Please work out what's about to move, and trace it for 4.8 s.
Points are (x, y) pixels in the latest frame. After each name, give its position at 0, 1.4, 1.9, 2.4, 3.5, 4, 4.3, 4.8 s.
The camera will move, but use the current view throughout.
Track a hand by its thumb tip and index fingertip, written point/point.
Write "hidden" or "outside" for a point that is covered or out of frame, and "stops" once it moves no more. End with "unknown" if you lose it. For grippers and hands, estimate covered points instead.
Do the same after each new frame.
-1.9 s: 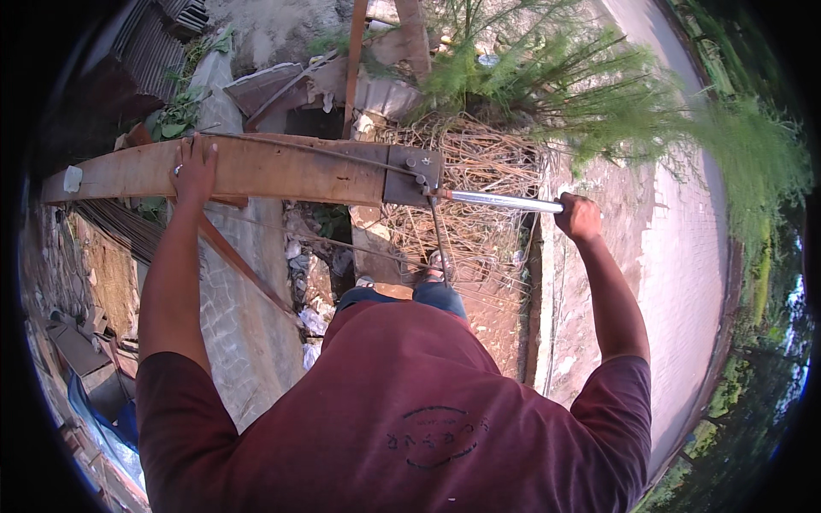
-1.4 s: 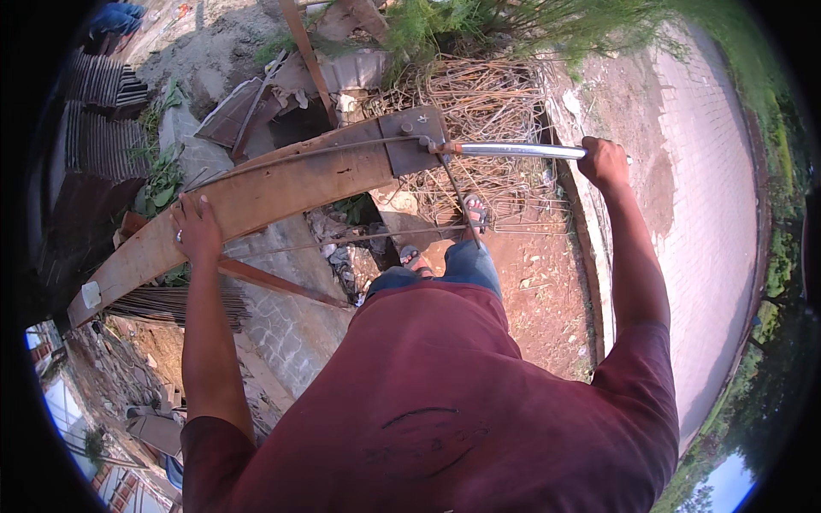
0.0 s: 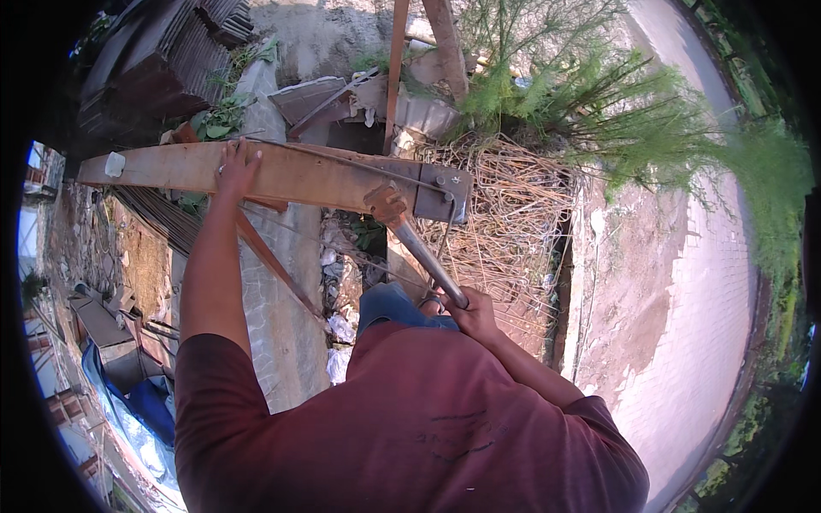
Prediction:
steel rebar bending lever: (421, 253) (628, 71) (527, 150) (516, 155) (544, 167) (532, 162) (531, 163) (532, 265)
bent rebar stirrup: (353, 162) (374, 69) (339, 240) (349, 233) (348, 257) (351, 260) (342, 265) (320, 267)
left hand: (260, 155)/(241, 136) (226, 89)/(242, 105) (229, 164)/(231, 176) (242, 155)/(233, 157) (232, 153)/(218, 154) (228, 152)/(222, 156) (224, 155)/(211, 157) (224, 157)/(215, 163)
right hand: (445, 299)/(451, 300) (593, 133)/(596, 140) (500, 191)/(505, 198) (490, 202)/(496, 212) (557, 131)/(571, 128) (537, 121)/(548, 118) (546, 119)/(557, 116) (579, 268)/(583, 277)

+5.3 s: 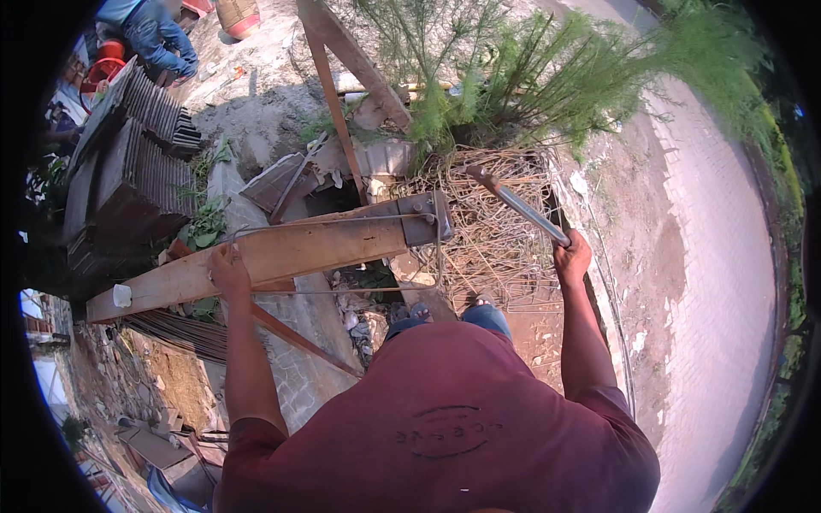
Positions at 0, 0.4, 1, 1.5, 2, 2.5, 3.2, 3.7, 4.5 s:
steel rebar bending lever: (526, 212) (548, 166) (536, 227) (508, 252) (505, 252) (545, 231) (516, 224) (514, 227) (516, 199)
bent rebar stirrup: (340, 291) (388, 277) (429, 311) (414, 335) (419, 330) (421, 327) (423, 331) (424, 337) (425, 330)
left hand: (243, 249)/(233, 250) (351, 291)/(345, 281) (358, 299)/(358, 305) stops
right hand: (558, 240)/(565, 248) (521, 211)/(532, 230) (550, 264)/(559, 273) (555, 261)/(566, 256) (556, 262)/(570, 254) (573, 238)/(589, 233) (551, 237)/(569, 239) (548, 240)/(561, 242) (549, 199)/(556, 193)

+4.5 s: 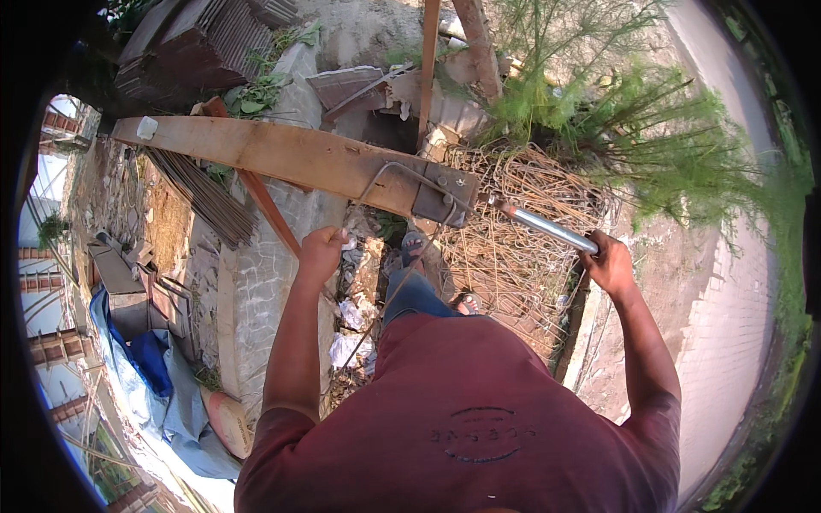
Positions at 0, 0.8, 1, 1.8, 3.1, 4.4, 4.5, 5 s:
steel rebar bending lever: (552, 228) (550, 184) (547, 175) (507, 274) (519, 250) (463, 278) (440, 271) (434, 263)
bent rebar stirrup: (391, 298) (416, 289) (413, 284) (384, 280) (382, 273) (362, 297) (365, 292) (365, 285)
left hand: (341, 236)/(341, 241) (350, 242)/(349, 250) (348, 238)/(348, 244) (352, 213)/(351, 227) (343, 216)/(341, 227) (330, 230)/(331, 246) stops
right hand: (582, 250)/(593, 248) (566, 156)/(574, 154) (585, 146)/(587, 142) (527, 332)/(541, 338) (542, 306)/(556, 308) (450, 294)/(441, 310) (442, 293)/(435, 309) (433, 286)/(430, 302)

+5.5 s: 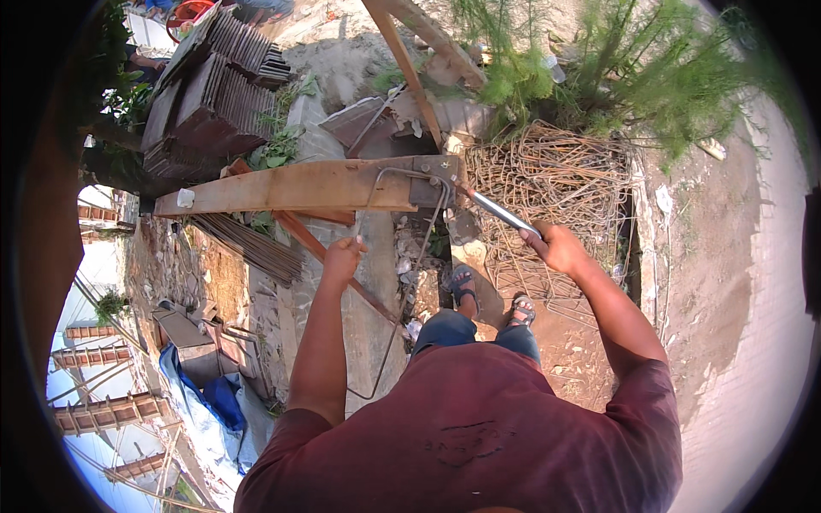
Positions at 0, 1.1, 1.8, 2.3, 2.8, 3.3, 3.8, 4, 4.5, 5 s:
steel rebar bending lever: (507, 217) (520, 146) (496, 137) (529, 199) (535, 196) (515, 216) (527, 225) (509, 243) (508, 241) (582, 251)
bent rebar stirrup: (410, 289) (428, 285) (429, 289) (429, 287) (428, 287) (426, 287) (418, 291) (411, 292) (424, 287) (430, 238)
left hand: (360, 236)/(366, 251) (367, 246)/(372, 259) (366, 252)/(371, 266) (367, 249)/(372, 261) (366, 245)/(370, 258) (369, 245)/(372, 255) (366, 235)/(372, 251) (364, 230)/(369, 246) (374, 225)/(379, 240) (407, 273)/(406, 277)
right hand: (524, 234)/(536, 242) (536, 136)/(534, 134) (505, 114)/(502, 113) (539, 205)/(560, 201) (538, 205)/(560, 203) (530, 229)/(555, 232) (578, 259)/(598, 266) (546, 297)/(567, 308) (543, 298)/(562, 310) (593, 311)/(600, 322)

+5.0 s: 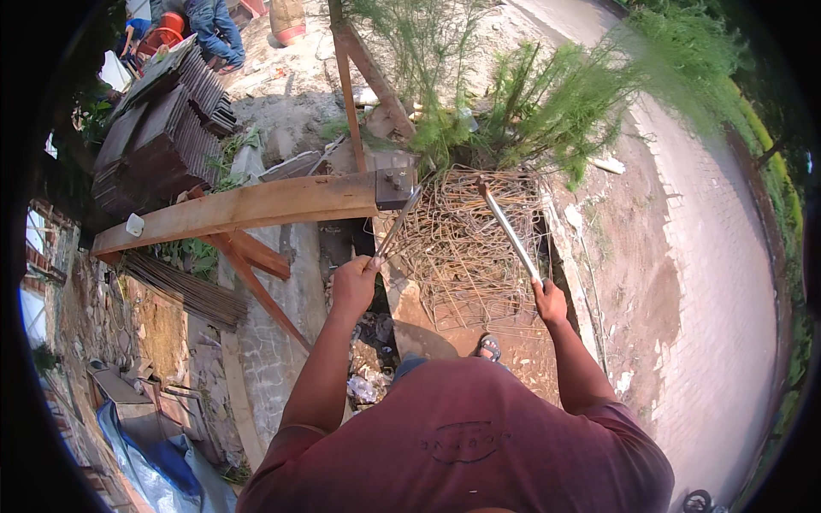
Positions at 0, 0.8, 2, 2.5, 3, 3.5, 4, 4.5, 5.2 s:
steel rebar bending lever: (513, 239) (544, 238) (516, 233) (568, 391) (569, 362) (554, 340) (524, 334) (358, 330) (331, 377)
bent rebar stirrup: (395, 228) (534, 262) (509, 262) (440, 286) (503, 218) hidden hidden hidden hidden
left hand: (378, 259)/(374, 269) (535, 269)/(529, 274) (506, 280)/(503, 290) (425, 309)/(420, 314) (485, 237)/(477, 228) (426, 354)/(421, 350) (389, 419)/(386, 420) (344, 377)/(352, 371) (378, 466)/(377, 472)
right hand: (535, 282)/(544, 294) (544, 276)/(537, 293) (523, 275)/(522, 290) (558, 408)/(561, 411) (567, 385)/(572, 397) (557, 364)/(565, 372) (536, 340)/(538, 335) (405, 352)/(418, 338) (363, 295)/(370, 284)

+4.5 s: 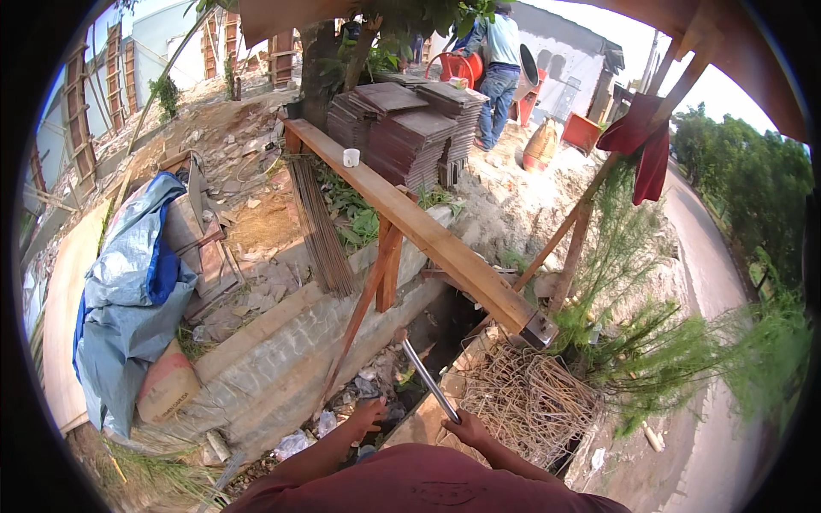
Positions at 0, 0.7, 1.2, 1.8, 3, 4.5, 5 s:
steel rebar bending lever: (431, 383) (367, 390) (329, 392) (326, 465) (315, 415) (311, 429) (314, 427)
left hand: (381, 399)/(384, 403) (296, 471)/(287, 473) (339, 414)/(328, 422) (343, 470)/(334, 477) (324, 425)/(317, 430) (336, 431)/(328, 438) (326, 423)/(323, 433)
right hand: (444, 424)/(457, 426) (465, 367)/(471, 366) (470, 259)/(478, 254) (471, 272)/(479, 265) stops

